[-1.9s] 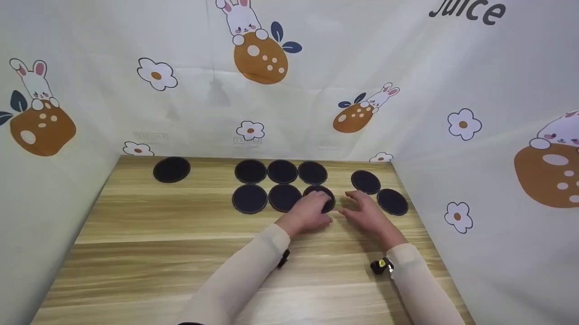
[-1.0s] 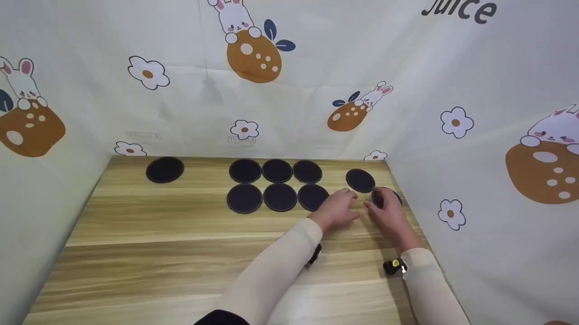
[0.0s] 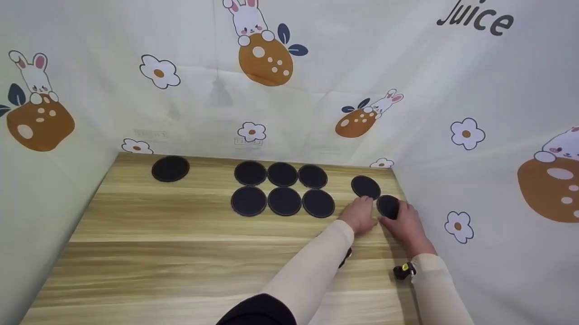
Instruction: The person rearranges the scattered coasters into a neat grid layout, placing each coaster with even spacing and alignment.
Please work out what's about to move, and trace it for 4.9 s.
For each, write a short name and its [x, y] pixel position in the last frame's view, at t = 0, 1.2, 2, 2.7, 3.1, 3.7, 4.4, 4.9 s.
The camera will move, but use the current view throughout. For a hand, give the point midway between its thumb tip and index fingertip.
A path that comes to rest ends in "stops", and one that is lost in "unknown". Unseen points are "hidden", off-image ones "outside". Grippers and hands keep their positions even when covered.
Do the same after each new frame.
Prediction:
round black coaster: [390, 207] [388, 207] [387, 211] [385, 213] [384, 213] [366, 211] [336, 212] [326, 216]
left hand: [370, 212] [375, 213] [378, 215] [375, 216] [373, 215] [355, 212] [326, 214] [313, 217]
right hand: [386, 213] [386, 214] [388, 215] [387, 217] [386, 217] [368, 214] [339, 216] [328, 218]

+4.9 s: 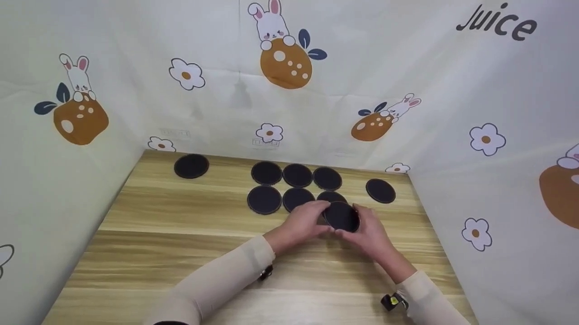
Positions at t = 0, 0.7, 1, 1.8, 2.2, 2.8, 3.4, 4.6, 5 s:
round black coaster: [340, 217] [338, 224] [334, 229] [336, 235] [339, 236] stops
left hand: [327, 218] [324, 227] [321, 236] [322, 241] [324, 244] [323, 244] [324, 240] [363, 205] [364, 192]
right hand: [342, 220] [337, 228] [333, 233] [335, 237] [339, 239] [337, 240] [338, 237] [381, 208] [392, 201]

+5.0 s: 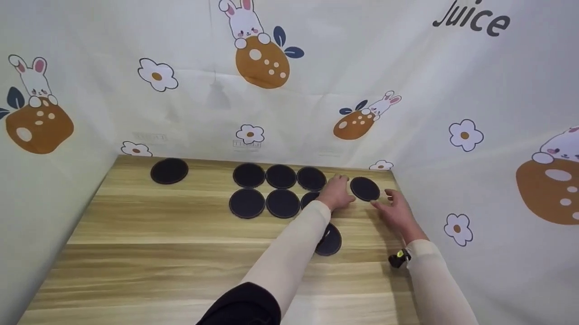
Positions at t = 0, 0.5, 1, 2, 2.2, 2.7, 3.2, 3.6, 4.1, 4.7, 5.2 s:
round black coaster: [365, 189] [365, 189] [364, 188] [365, 188] [365, 189] [365, 189] [366, 189] [358, 193] [347, 197] [324, 206] [309, 215]
left hand: [348, 191] [351, 189] [352, 190] [356, 193] [356, 195] [356, 197] [356, 194] [348, 199] [336, 199] [314, 206] [299, 216]
right hand: [376, 199] [376, 196] [371, 195] [367, 194] [366, 194] [368, 196] [369, 196] [363, 198] [350, 202] [329, 208] [314, 217]

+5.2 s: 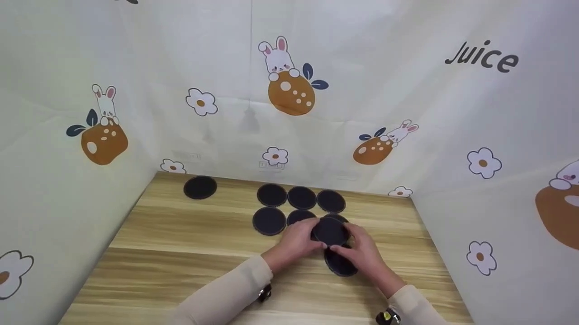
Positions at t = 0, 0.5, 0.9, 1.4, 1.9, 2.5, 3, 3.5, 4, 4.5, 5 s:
round black coaster: [329, 233] [317, 237] [310, 240] [305, 242] [304, 247] [306, 254] stops
left hand: [319, 235] [306, 240] [298, 243] [293, 245] [293, 251] [295, 261] [293, 262] [292, 262] [289, 251] [274, 241] [235, 211]
right hand: [334, 237] [322, 242] [315, 245] [310, 247] [308, 251] [307, 259] [308, 259] [308, 259] [310, 250] [299, 240] [268, 215]

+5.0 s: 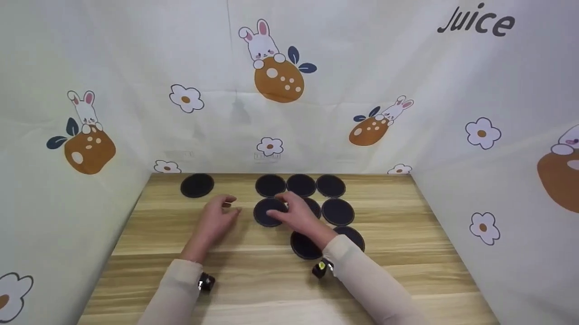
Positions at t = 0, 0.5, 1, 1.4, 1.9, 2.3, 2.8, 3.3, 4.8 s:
round black coaster: [197, 185] [197, 185] [197, 185] [198, 185] [197, 184] [197, 184] [198, 183] [198, 184] [219, 186]
left hand: [234, 207] [198, 191] [183, 187] [182, 188] [189, 191] [190, 189] [194, 187] [193, 189] [211, 190]
right hand: [268, 207] [236, 193] [219, 186] [213, 190] [209, 190] [206, 190] [201, 189] [202, 191] [224, 190]

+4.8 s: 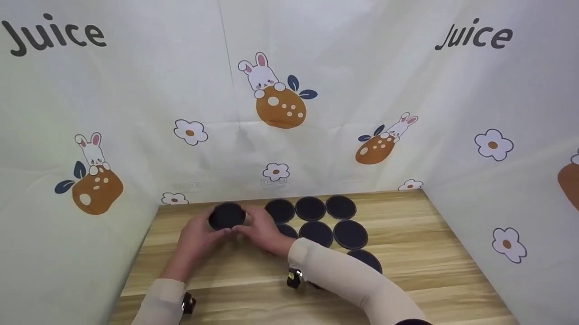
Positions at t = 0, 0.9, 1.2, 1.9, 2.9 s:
round black coaster: [227, 217] [262, 242] [272, 248] [281, 258] [286, 273]
left hand: [219, 221] [253, 245] [262, 253] [272, 261] [278, 279]
right hand: [232, 220] [270, 245] [279, 252] [289, 260] [291, 276]

